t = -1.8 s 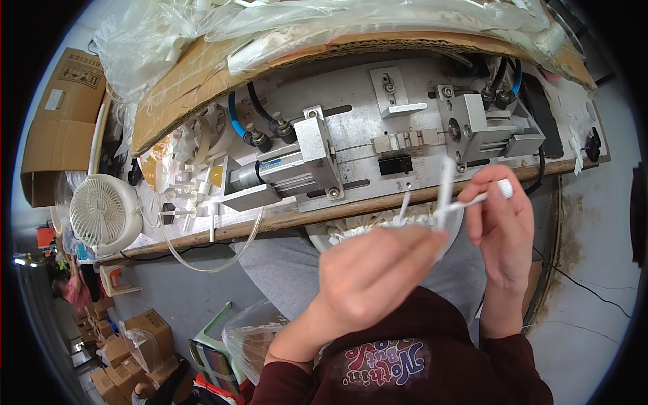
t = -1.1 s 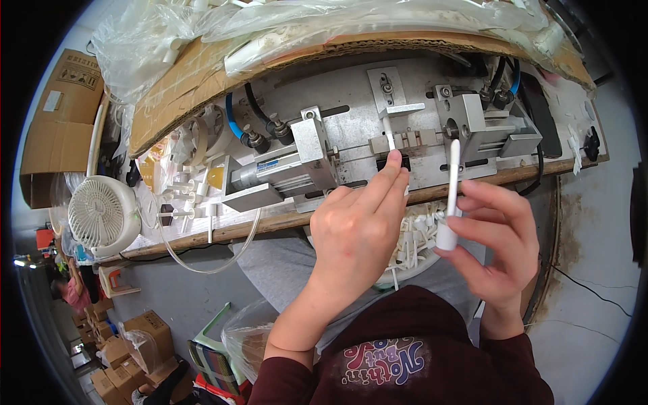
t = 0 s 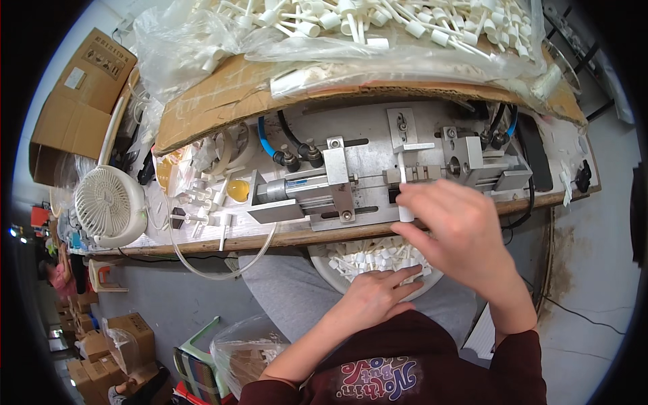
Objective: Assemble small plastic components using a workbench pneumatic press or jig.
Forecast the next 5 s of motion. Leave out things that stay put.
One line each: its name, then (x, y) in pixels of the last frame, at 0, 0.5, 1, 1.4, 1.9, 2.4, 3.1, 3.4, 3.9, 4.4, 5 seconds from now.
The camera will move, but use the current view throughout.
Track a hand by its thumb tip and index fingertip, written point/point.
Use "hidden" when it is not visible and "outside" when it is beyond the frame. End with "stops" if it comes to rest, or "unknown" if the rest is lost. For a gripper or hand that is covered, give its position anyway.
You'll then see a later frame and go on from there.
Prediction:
white plastic applicator cap: hidden hidden (400, 29) (458, 2) (420, 228) (403, 170) hidden hidden hidden hidden hidden
white plastic applicator cap: hidden hidden hidden hidden (459, 243) (507, 203) (427, 205) (399, 175) (399, 167) (404, 170) hidden
bunch of white applicator caps: hidden hidden hidden hidden hidden hidden hidden hidden (421, 5) (463, 9) (462, 206)
left hand: (411, 305)/(419, 285) (412, 316)/(425, 288) (417, 319)/(429, 294) (413, 282)/(421, 250) (415, 278)/(421, 240) (405, 222)/(409, 200) (428, 251)/(435, 226) (405, 227)/(409, 206) (405, 223)/(406, 203) (407, 230)/(409, 208) (421, 259)/(427, 226)
right hand: (409, 220)/(412, 200) (363, 9)/outside (410, 21)/(409, 13) (461, 12)/(454, 2) (458, 206)/(445, 175) (512, 203)/(488, 225) (462, 196)/(432, 176) (450, 28)/(450, 4) (415, 35)/(427, 18) outside (437, 221)/(429, 210)

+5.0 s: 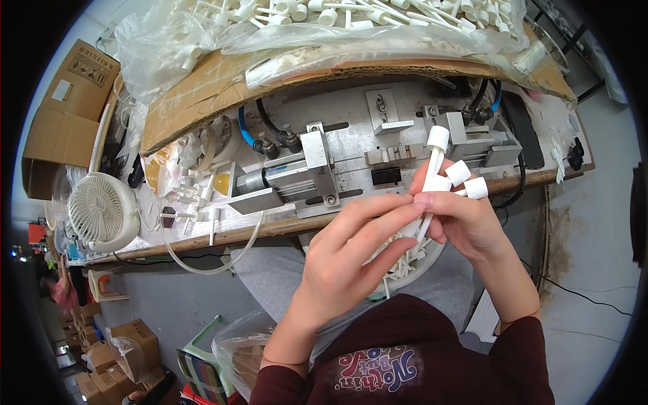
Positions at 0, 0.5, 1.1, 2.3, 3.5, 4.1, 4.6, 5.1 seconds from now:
bunch of white applicator caps: (446, 182) (445, 182) (507, 178) (478, 204) (469, 225) (457, 231) (448, 252) (478, 221)
white plastic applicator cap: hidden hidden hidden hidden hidden hidden (409, 197) (386, 153)
left hand: (408, 239)/(410, 204) (411, 255)/(420, 227) (392, 223)/(400, 197) (397, 236)/(402, 208) (395, 218)/(395, 194) (414, 232)/(411, 201) (414, 245)/(415, 218) (394, 202)/(397, 183)
right hand: (421, 198)/(413, 189) (432, 189)/(423, 188) (468, 173)/(474, 157) (448, 193)/(453, 176) (441, 209)/(452, 188) (446, 230)/(451, 206) (429, 227)/(427, 199) (444, 283)/(482, 184)

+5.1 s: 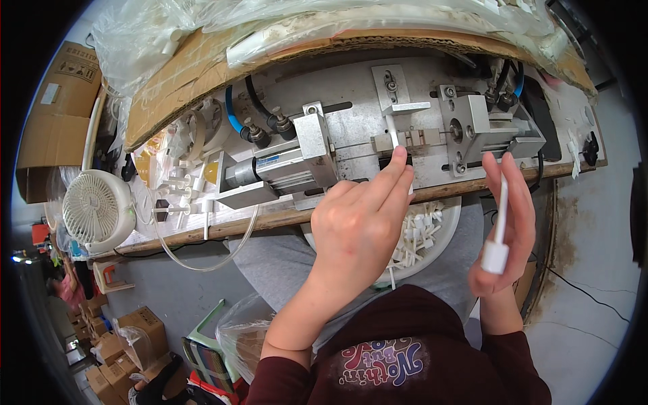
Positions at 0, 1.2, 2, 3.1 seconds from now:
bunch of white applicator caps: (499, 225) (400, 170) hidden hidden
left hand: (403, 193)/(407, 172) (403, 278)/(407, 263) (387, 278)/(384, 273) (334, 120)/(321, 101)
right hand: (457, 291)/(506, 182) (406, 192)/(405, 173) (402, 261)/(402, 246) (402, 254)/(397, 248)

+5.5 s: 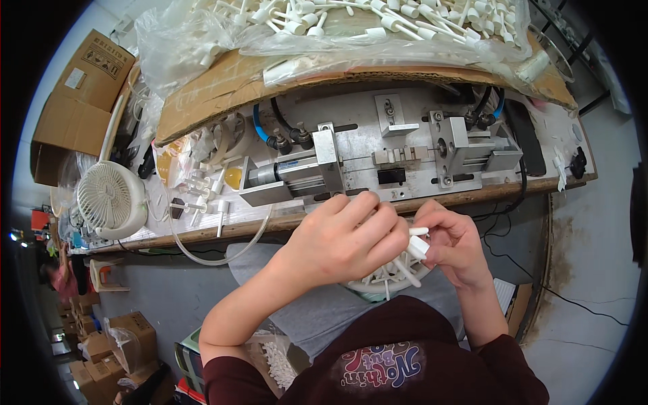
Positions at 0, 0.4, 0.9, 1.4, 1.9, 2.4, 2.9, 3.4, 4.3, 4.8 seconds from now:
bunch of white applicator caps: (405, 261) (324, 198) (326, 194) (363, 195) (357, 196) (343, 193) (340, 191) (355, 187) (391, 145) hidden
white plastic applicator cap: (418, 247) (397, 176) (391, 150) (391, 172) hidden hidden hidden hidden hidden hidden
white plastic applicator cap: hidden hidden hidden hidden (391, 151) (393, 166) hidden hidden hidden hidden
white plastic applicator cap: hidden hidden hidden hidden hidden hidden (391, 151) (393, 167) hidden hidden
white plastic applicator cap: hidden hidden hidden hidden hidden hidden hidden hidden (390, 6) (414, 129)
left hand: (381, 233)/(389, 222) (338, 192)/(339, 210) (284, 177)/(344, 202) (340, 191)/(387, 196) (334, 194)/(376, 194) (335, 199)/(375, 211) (359, 214)/(368, 177) (368, 235)/(357, 201) (399, 204)/(399, 184) (415, 208)/(394, 155)
right hand: (425, 257)/(415, 221) (406, 213)/(407, 193) (406, 204)/(401, 189) (393, 254)/(380, 238) (409, 207)/(401, 186) (396, 251)/(380, 227) (401, 208)/(400, 190) (423, 151)/(427, 127) (391, 15)/(397, 8) (416, 179)/(407, 152)

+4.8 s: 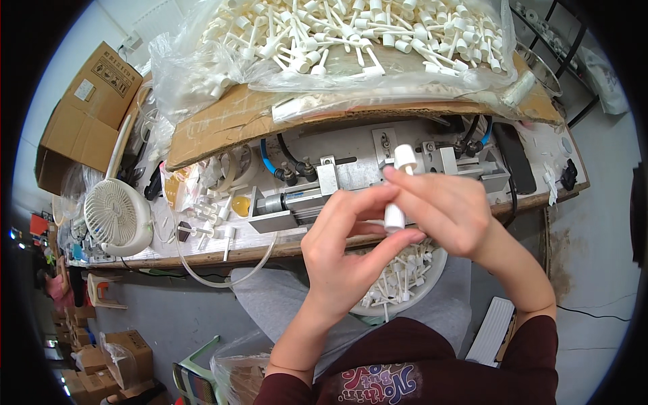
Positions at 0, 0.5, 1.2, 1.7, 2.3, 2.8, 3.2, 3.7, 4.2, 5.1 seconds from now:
white plastic applicator cap: (394, 213) (386, 187) hidden hidden hidden hidden hidden hidden hidden hidden
white plastic applicator cap: (406, 162) (448, 187) (367, 186) (400, 217) (388, 186) (386, 179) (386, 178) hidden hidden hidden
white plastic applicator cap: hidden hidden hidden hidden (355, 45) (397, 19) (468, 17) (436, 179) (385, 178) hidden
white plastic applicator cap: hidden hidden hidden hidden hidden hidden hidden hidden (358, 78) (385, 187)
left hand: (408, 233)/(388, 187) (392, 232)/(394, 211) (377, 236)/(376, 204) (398, 250)/(402, 229) (394, 233)/(395, 214) (393, 231)/(395, 211) (397, 228)/(396, 207) (367, 72)/(363, 54) (369, 87)/(355, 72) (390, 235)/(393, 213)
right hand: (409, 207)/(400, 184) (440, 190)/(432, 168) (349, 103)/(354, 116) (261, 58)/(292, 18) (373, 70)/(343, 56) (391, 32)/(397, 26) (463, 31)/(455, 21) (430, 211)/(432, 171) (404, 230)/(401, 216) (384, 69)/(378, 53)

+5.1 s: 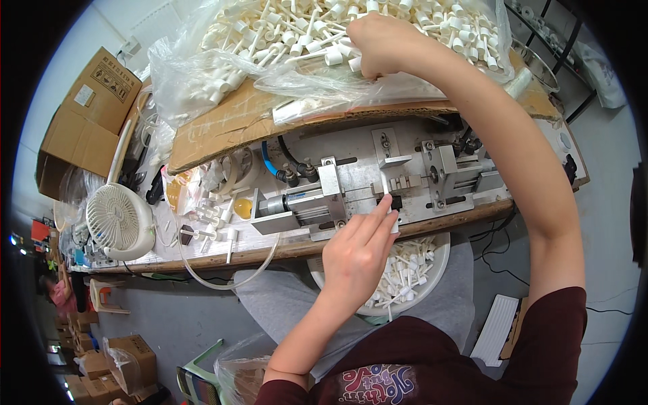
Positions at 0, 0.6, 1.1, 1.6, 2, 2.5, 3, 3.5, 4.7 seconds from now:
bunch of white applicator caps: (354, 56) (382, 21) (437, 158) (483, 171) (480, 187) (458, 224) (449, 235) (469, 229) (462, 235)
white plastic applicator cap: hidden hidden (397, 209) (371, 194) (387, 186) (389, 195) hidden hidden hidden
white plastic applicator cap: hidden hidden hidden hidden hidden hidden (394, 198) (386, 182) hidden
left hand: (391, 234)/(393, 213) (394, 228)/(395, 211) (397, 233)/(389, 185) (386, 233)/(375, 201) (393, 233)/(395, 214) (416, 249)/(412, 218) (396, 238)/(403, 211) (391, 232)/(392, 211) (400, 237)/(403, 209)
right hand: (382, 70)/(376, 54) (372, 19)/(386, 13) (419, 166)/(433, 132) (464, 176)/(484, 153) (462, 197)/(485, 175) (443, 239)/(457, 224) (435, 243)/(442, 222) (449, 228)/(458, 214) (443, 228)/(452, 214)

